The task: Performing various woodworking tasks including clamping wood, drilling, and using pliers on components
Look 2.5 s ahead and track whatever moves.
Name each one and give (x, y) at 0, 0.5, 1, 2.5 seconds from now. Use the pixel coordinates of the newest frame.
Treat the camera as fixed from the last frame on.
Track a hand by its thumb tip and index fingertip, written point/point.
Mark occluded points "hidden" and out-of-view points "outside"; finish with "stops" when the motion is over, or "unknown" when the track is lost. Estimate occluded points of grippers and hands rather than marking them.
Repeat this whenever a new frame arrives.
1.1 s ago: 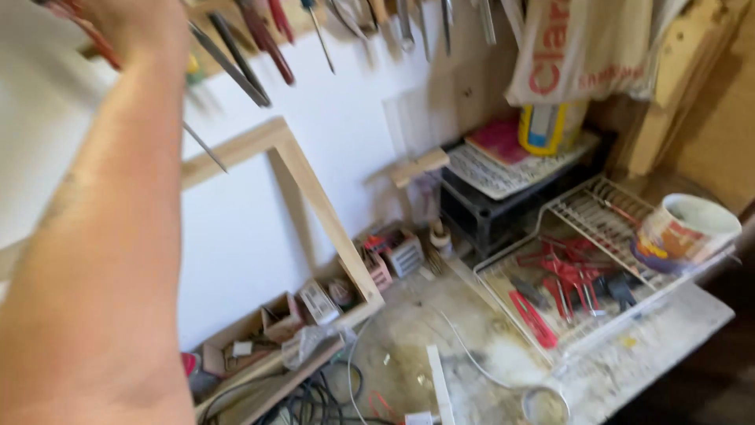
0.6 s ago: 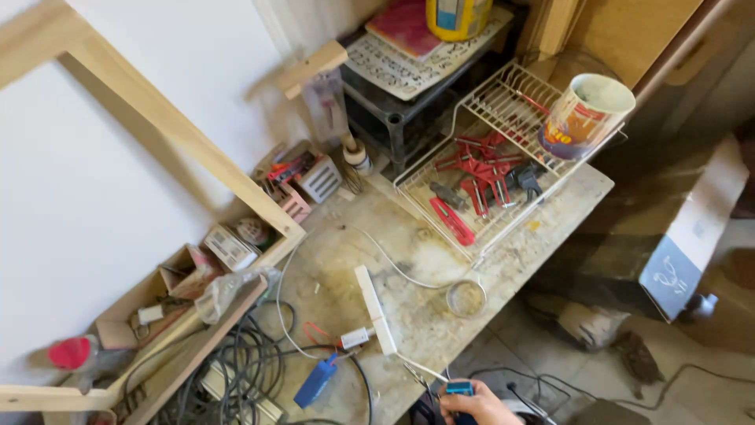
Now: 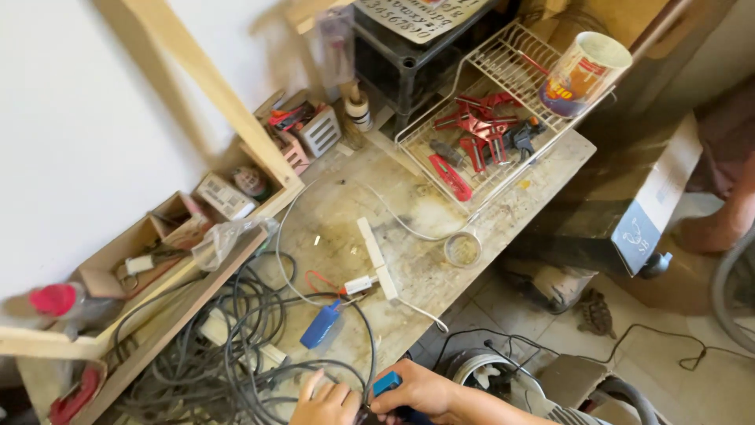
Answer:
blue drill bit case: (388, 385) outside outside outside
red C-clamp: (74, 397) (74, 397) (74, 397) (57, 362)
left hand: (363, 401)/(351, 407) outside outside outside
right hand: (368, 407)/(376, 409) outside outside/(304, 377) (80, 339)/(103, 342)

